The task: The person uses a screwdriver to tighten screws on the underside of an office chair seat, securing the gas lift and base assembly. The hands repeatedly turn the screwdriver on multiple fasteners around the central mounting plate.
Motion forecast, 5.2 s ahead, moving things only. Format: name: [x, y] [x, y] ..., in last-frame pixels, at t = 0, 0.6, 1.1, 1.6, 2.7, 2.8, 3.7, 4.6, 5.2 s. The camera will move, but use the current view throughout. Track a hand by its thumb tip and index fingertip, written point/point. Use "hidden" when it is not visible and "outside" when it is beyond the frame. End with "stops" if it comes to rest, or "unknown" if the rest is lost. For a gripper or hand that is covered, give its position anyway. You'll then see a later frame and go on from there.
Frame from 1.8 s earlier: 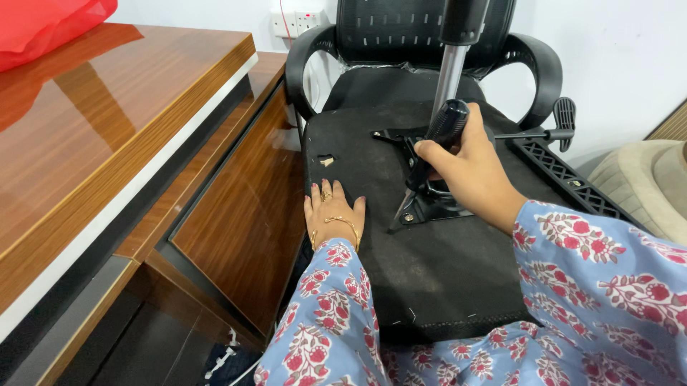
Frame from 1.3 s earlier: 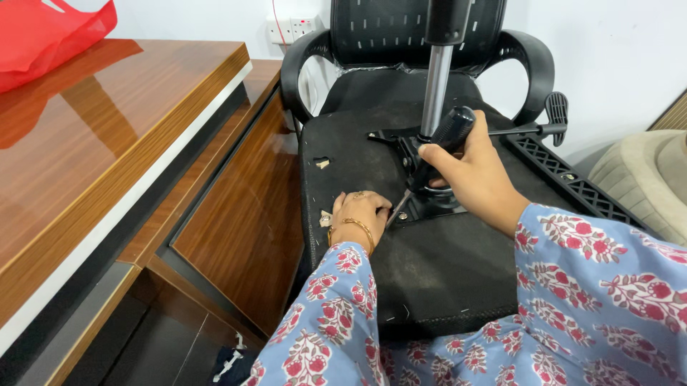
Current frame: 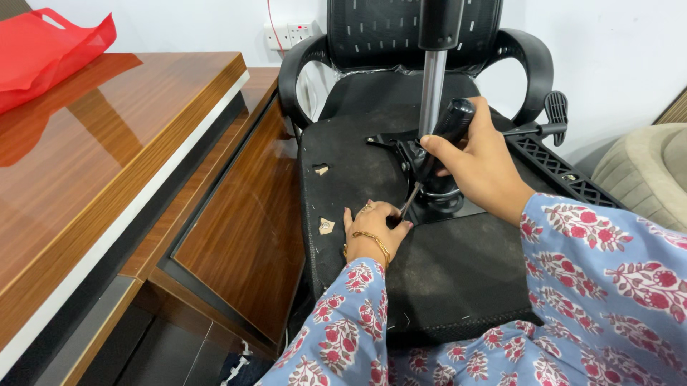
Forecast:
left hand: [408, 223]/[399, 220] [400, 221]/[402, 221] [406, 221]/[400, 222] [411, 207]/[403, 206] [394, 220]/[395, 207] stops
right hand: [427, 139]/[453, 116] [427, 138]/[451, 115] [421, 139]/[445, 117] [418, 145]/[450, 119] [427, 141]/[443, 113] [427, 143]/[454, 119] [426, 153]/[411, 97] [431, 136]/[463, 121] [440, 158]/[452, 133]

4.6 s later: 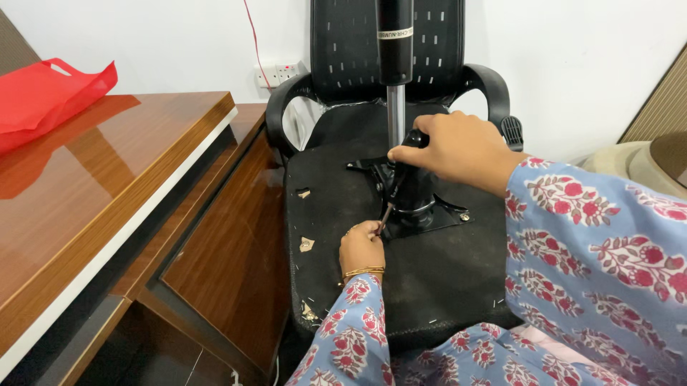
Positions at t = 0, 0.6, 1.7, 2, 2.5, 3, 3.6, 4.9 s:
black-handled screwdriver: [400, 178] [404, 183] [395, 184] [402, 183] [409, 192] [411, 193] [401, 191] [408, 195]
right hand: [400, 158]/[429, 143] [407, 176]/[418, 154] [400, 178]/[394, 153] [399, 170]/[434, 162] [429, 185]/[437, 165] [425, 190]/[431, 158] [405, 188]/[413, 156] [419, 197]/[402, 165]

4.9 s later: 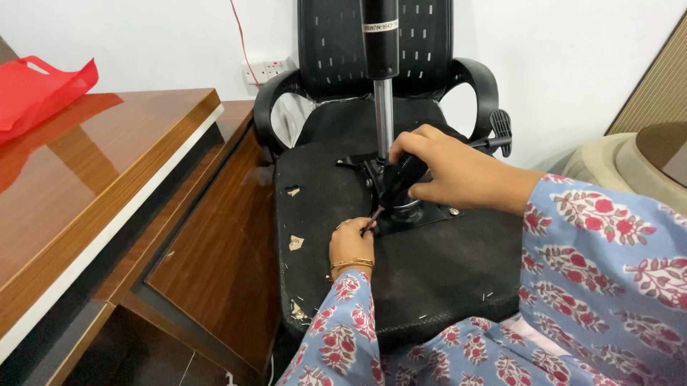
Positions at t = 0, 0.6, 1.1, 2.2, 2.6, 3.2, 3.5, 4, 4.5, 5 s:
black-handled screwdriver: [396, 190] [406, 192] [406, 198] [423, 225] [432, 234] [439, 234] [443, 229] [445, 215] [432, 197] [426, 196]
right hand: [406, 192]/[390, 160] [424, 195]/[417, 158] [414, 205]/[432, 179] [446, 235]/[455, 216] [459, 237]/[464, 236] [470, 235]/[470, 234] [476, 225]/[474, 231] [475, 206]/[481, 210] [450, 189]/[458, 165] [445, 203]/[441, 174]

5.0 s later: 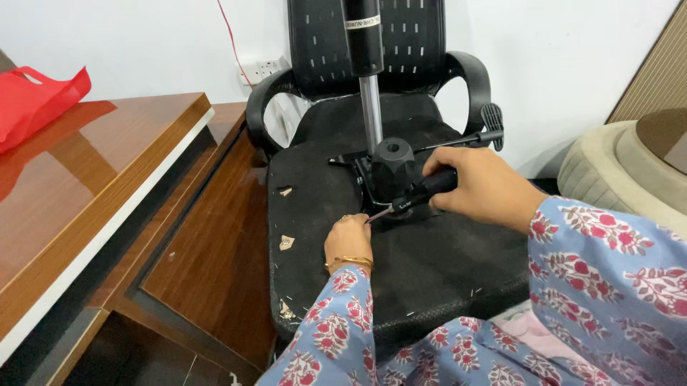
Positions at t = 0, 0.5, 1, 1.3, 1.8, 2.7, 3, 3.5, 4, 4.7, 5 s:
black-handled screwdriver: [415, 196] [419, 206] [420, 202] [418, 212] [418, 195] [426, 215] [429, 214] [439, 224] [439, 217] stops
left hand: [366, 224]/[365, 223] [369, 223]/[369, 222] [372, 225]/[370, 220] [374, 226]/[371, 222] [381, 223]/[374, 220] [381, 218]/[379, 215] stops
right hand: [435, 203]/[431, 173] [439, 220]/[449, 190] [437, 202]/[453, 183] [429, 231]/[429, 188] [424, 208]/[431, 179] [442, 229]/[440, 199] [447, 225]/[450, 204] [457, 239]/[469, 223] [461, 222]/[472, 223] [456, 225]/[470, 212] [461, 217]/[478, 208]

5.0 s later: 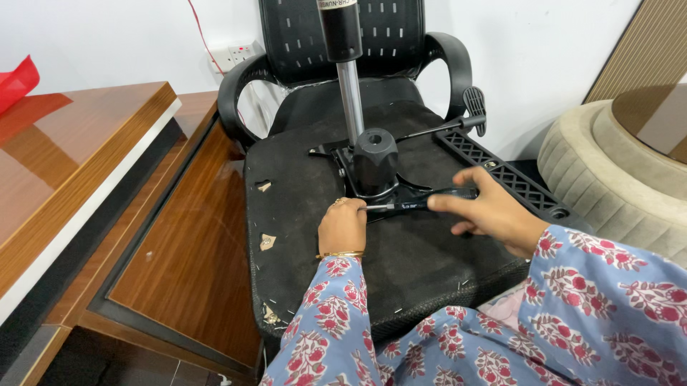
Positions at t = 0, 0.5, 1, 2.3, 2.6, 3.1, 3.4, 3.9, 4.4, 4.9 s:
black-handled screwdriver: [420, 203] [417, 200] [410, 202] [420, 193] [421, 194] [446, 178] [460, 178] [450, 184] [442, 188] [468, 175]
left hand: [362, 207]/[363, 205] [362, 207]/[363, 204] [362, 206]/[361, 203] [368, 207]/[365, 205] [368, 207]/[365, 206] [388, 204]/[378, 199] [404, 202]/[400, 186] [393, 193]/[396, 189] [388, 197]/[390, 192] [414, 192]/[419, 176]
right hand: [442, 203]/[460, 193] [432, 212]/[445, 191] [421, 201]/[440, 195] [432, 199]/[448, 180] [432, 201]/[448, 181] [461, 172]/[483, 157] [472, 180]/[492, 161] [461, 187]/[484, 168] [465, 199]/[473, 171] [485, 186]/[496, 159]

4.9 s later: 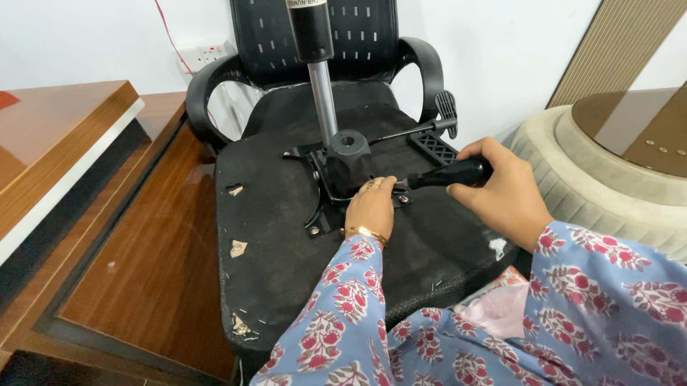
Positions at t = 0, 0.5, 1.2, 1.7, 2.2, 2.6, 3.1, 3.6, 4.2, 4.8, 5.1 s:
black-handled screwdriver: [439, 177] [440, 206] [438, 198] [435, 200] [428, 185] [429, 173] [427, 191] [427, 188] [434, 187] [433, 187] [433, 193]
left hand: [388, 194]/[393, 178] [394, 197]/[391, 193] stops
right hand: [456, 188]/[465, 162] [450, 218]/[460, 202] [453, 218]/[465, 206] [452, 218]/[458, 214] [438, 198]/[452, 177] [439, 183]/[449, 151] [430, 213]/[433, 185] [436, 205]/[438, 165] [449, 203]/[460, 175] [450, 190]/[462, 183] [442, 205]/[453, 172]

